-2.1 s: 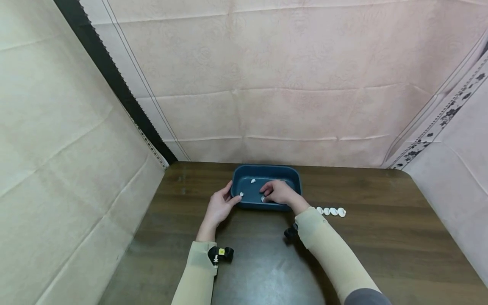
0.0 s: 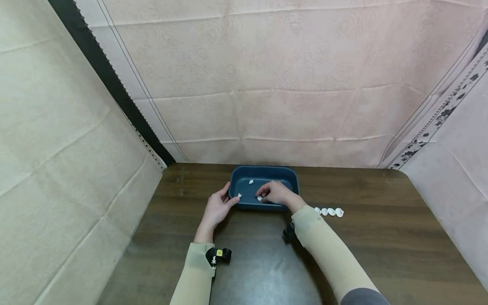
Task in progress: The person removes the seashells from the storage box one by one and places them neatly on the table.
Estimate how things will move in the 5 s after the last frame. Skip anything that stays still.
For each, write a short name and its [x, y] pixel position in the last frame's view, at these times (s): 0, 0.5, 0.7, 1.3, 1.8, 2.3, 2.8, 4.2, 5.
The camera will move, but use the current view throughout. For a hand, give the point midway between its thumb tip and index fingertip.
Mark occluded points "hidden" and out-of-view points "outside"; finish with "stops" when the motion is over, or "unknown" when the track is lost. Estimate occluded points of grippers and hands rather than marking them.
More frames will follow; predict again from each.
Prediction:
small round white seashell: [260, 198] [260, 197] [260, 198] [259, 197] [259, 196] [259, 192] [268, 184] [339, 202] [349, 211]
right hand: [257, 199] [257, 197] [257, 197] [257, 196] [257, 197] [256, 192] [266, 185] [336, 204] [346, 212]

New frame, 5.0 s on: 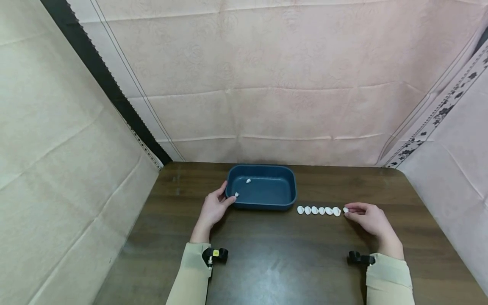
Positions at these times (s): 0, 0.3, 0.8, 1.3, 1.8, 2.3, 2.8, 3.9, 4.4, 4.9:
right hand: [343, 212] [342, 213] [341, 213] [341, 213] [343, 212] [341, 213] [341, 213] [237, 193] [234, 195] [237, 188]

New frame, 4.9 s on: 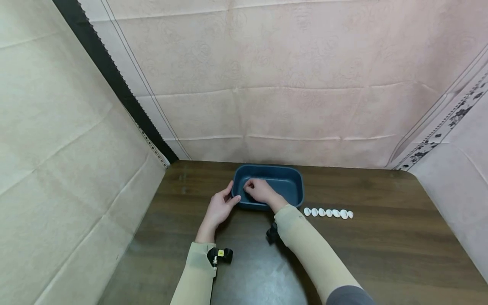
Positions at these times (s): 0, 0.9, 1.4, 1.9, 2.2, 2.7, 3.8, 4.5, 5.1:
tiny white seashell: [246, 188] [268, 177] [316, 185] [360, 199] [360, 210] [358, 214] stops
right hand: [243, 188] [266, 176] [316, 185] [355, 199] [357, 209] [354, 216] stops

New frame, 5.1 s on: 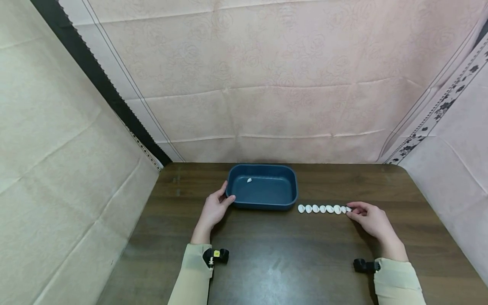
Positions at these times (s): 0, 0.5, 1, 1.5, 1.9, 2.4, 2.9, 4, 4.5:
right hand: [346, 211] [348, 212] [348, 213] [346, 204] [278, 185] [245, 183] [247, 184] [247, 184] [254, 175]

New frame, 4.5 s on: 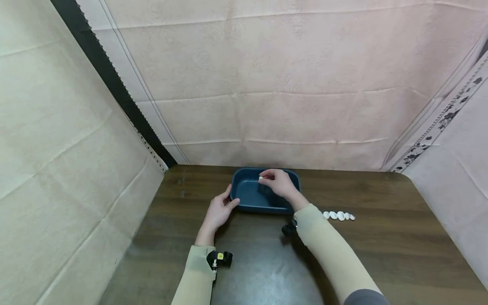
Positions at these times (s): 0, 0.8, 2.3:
small oval white seashell: [261, 178] [331, 195] [358, 216]
right hand: [259, 178] [328, 194] [355, 217]

